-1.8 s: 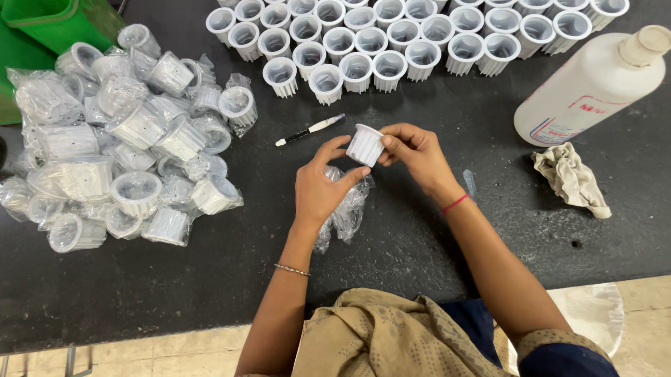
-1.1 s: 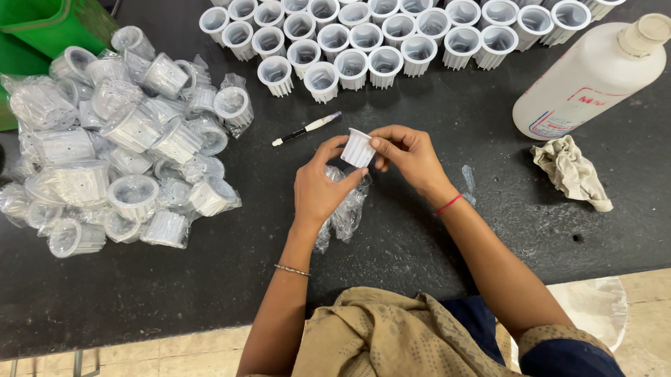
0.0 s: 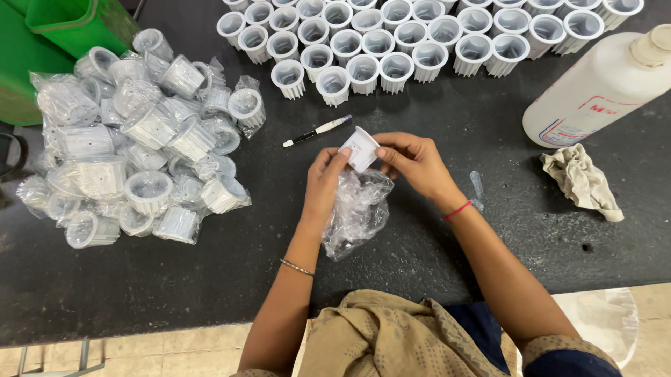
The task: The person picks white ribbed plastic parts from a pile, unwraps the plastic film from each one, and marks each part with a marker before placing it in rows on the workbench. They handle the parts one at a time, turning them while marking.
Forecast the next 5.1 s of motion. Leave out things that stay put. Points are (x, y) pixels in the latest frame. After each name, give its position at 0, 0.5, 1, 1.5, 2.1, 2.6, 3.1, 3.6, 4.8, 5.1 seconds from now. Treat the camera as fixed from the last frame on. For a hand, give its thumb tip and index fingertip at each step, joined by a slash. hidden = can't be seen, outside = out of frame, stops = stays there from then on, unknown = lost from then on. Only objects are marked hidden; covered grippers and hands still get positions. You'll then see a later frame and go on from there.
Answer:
white ribbed plastic part: (361, 149) (363, 150) (363, 147) (480, 91) (545, 64) (555, 63) stops
white ribbed plastic part: (247, 108) (247, 108) (247, 108) (247, 108) (247, 108) (247, 108) (264, 111) (374, 151) (379, 157) (363, 141)
crumpled bunch of clear plastic film: (355, 213) (355, 217) (355, 214) (347, 215) (349, 213) (306, 188) (296, 177) (353, 208) (354, 218) (352, 208)
clear plastic wrapper: (248, 105) (248, 105) (248, 105) (248, 105) (248, 105) (248, 105) (266, 105) (372, 155) (402, 159) (381, 136)
left hand: (347, 151)/(352, 152) (343, 153)/(367, 158) (340, 147)/(354, 155) (329, 150)/(344, 149) (329, 151)/(342, 148) (282, 134)/(255, 113) (278, 119)/(261, 116) (373, 175)/(364, 128) (369, 177)/(367, 151) (356, 157)/(352, 135)
right hand: (380, 151)/(371, 142) (386, 146)/(375, 140) (386, 147)/(375, 140) (475, 102)/(475, 92) (496, 67)/(539, 37) (443, 111)/(443, 99) (419, 142)/(412, 135) (384, 162)/(379, 145) (416, 133)/(419, 121) (423, 120)/(428, 114)

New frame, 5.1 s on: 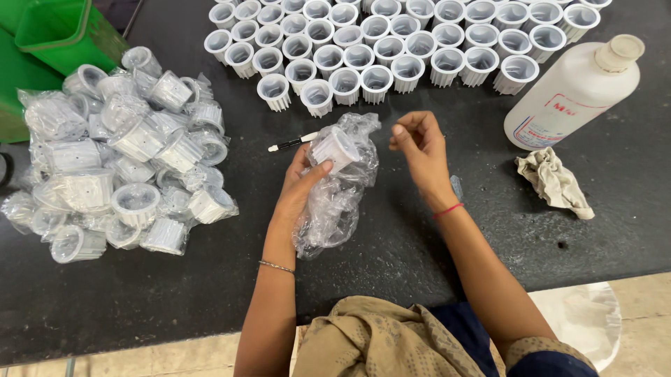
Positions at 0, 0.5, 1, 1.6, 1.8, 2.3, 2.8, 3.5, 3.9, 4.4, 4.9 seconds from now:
white ribbed plastic part: (337, 150) (338, 153) (338, 155) (352, 164) (354, 163) (385, 145) (376, 149) (366, 151) (357, 151) stops
crumpled bunch of clear plastic film: (328, 215) (331, 214) (327, 215) (333, 217) (334, 216) (303, 191) (311, 193) (330, 198) (335, 206) (342, 208) (345, 216)
clear plastic wrapper: (353, 145) (354, 150) (363, 155) (373, 157) (377, 162) (319, 162) (323, 165) hidden hidden hidden hidden
left hand: (329, 165)/(327, 144) (318, 154)/(336, 149) (320, 155)/(335, 155) (334, 161)/(334, 159) (336, 161)/(333, 164) (281, 158)/(279, 158) (292, 161)/(294, 150) (339, 162)/(324, 173) (366, 180)/(337, 147) (353, 168)/(333, 153) (329, 155)/(358, 169)
right hand: (392, 129)/(397, 123) (380, 152)/(379, 142) (392, 155)/(378, 148) (376, 170)/(371, 159) (373, 178)/(366, 165) (395, 135)/(392, 140) (393, 155)/(386, 149) (384, 147)/(374, 145) (378, 150)/(370, 146) (370, 153)/(363, 147) (376, 152)/(369, 147)

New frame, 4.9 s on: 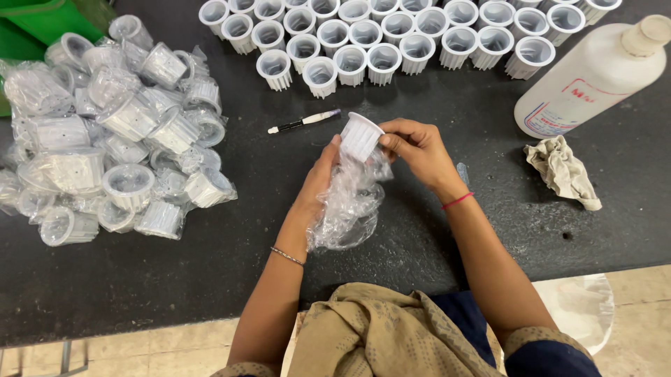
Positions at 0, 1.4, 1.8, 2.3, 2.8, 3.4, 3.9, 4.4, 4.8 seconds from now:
white ribbed plastic part: (360, 137) (412, 104) (408, 108) (404, 113) (400, 123) (400, 123) (400, 123) (400, 123) (338, 119)
crumpled bunch of clear plastic film: (349, 204) (339, 197) (339, 196) (340, 196) (349, 189) outside hidden hidden hidden
left hand: (334, 140)/(363, 155) (319, 134)/(353, 149) (320, 134)/(351, 148) (318, 134)/(349, 147) (313, 134)/(336, 136) (501, 224)/(505, 193) (427, 176)/(431, 153) (407, 149)/(378, 99) (365, 123)/(337, 102)
right hand: (383, 137)/(375, 132) (431, 97)/(423, 95) (428, 99)/(420, 98) (421, 102)/(414, 101) (375, 207)/(378, 137) outside (510, 299)/(532, 269) (646, 312)/(614, 296) (469, 203)/(456, 199)

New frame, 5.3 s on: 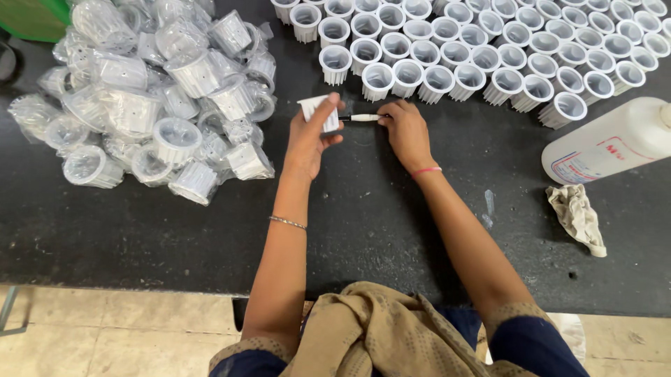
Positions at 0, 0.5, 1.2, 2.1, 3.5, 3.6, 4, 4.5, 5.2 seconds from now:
white ribbed plastic part: (320, 112) (388, 134) (384, 126) (408, 148) (398, 145) (397, 145) (400, 149) (419, 162) (414, 161)
black and white marker: (354, 117) (382, 111) (377, 119) (404, 132) (483, 127) stops
small translucent blue marker cap: hidden hidden (404, 151) (470, 147) stops
left hand: (334, 101)/(336, 102) (402, 137)/(399, 124) (398, 124)/(394, 114) (419, 148)/(418, 136) (372, 120)/(395, 131) (370, 120)/(398, 131) (375, 123)/(403, 137) (402, 132)/(421, 153) (396, 131)/(420, 155)
right hand: (376, 111)/(376, 103) (402, 145)/(394, 149) (404, 152)/(410, 151) (415, 166)/(412, 170) (457, 131)/(457, 126) (457, 131)/(457, 126) (454, 133)/(456, 127) stops

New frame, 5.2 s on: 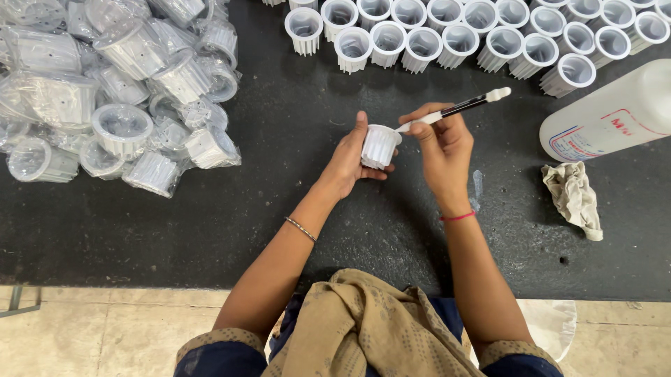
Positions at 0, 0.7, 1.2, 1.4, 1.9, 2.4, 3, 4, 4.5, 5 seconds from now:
black and white marker: (453, 110) (429, 124) (424, 121) (422, 121) (419, 123) (415, 124) (420, 120) (424, 121) (422, 123) (414, 126)
right hand: (415, 122)/(418, 115) (397, 130)/(398, 129) (397, 127)/(396, 127) (395, 127)/(394, 129) (394, 129)/(393, 129) (394, 130)/(390, 132) (394, 127)/(393, 128) (394, 126)/(395, 128) (392, 128)/(393, 130) (391, 131)/(389, 133)

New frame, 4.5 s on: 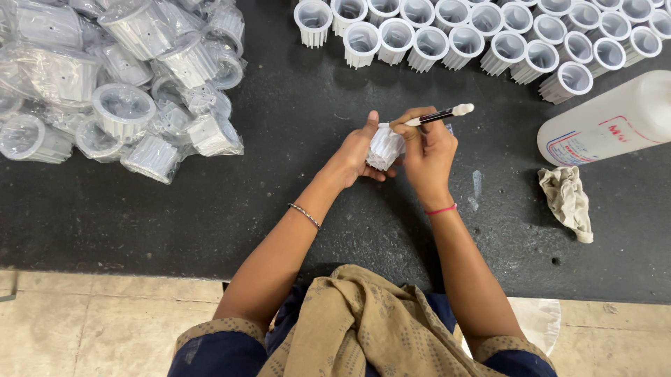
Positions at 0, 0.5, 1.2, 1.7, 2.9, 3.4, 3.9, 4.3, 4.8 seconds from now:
white ribbed plastic part: (385, 147) (383, 148) (386, 145) (381, 140) (382, 129) (374, 125) (363, 120) (366, 115) (357, 108)
black and white marker: (432, 117) (424, 120) (454, 110) (487, 110) (485, 107) (481, 106) (480, 106) (478, 104) (470, 106)
left hand: (373, 112)/(397, 143) (372, 112)/(396, 142) (370, 110)/(398, 140) (364, 107)/(394, 134) (370, 107)/(371, 112) (367, 104)/(364, 110) (358, 99)/(364, 107) (344, 92)/(367, 99) (332, 94)/(367, 93)
right hand: (402, 122)/(403, 123) (400, 124)/(399, 126) (420, 112)/(423, 111) (479, 104)/(468, 102) (475, 102)/(462, 101) (472, 101)/(460, 102) (470, 102)/(457, 103) (467, 101)/(455, 101) (459, 103)/(448, 104)

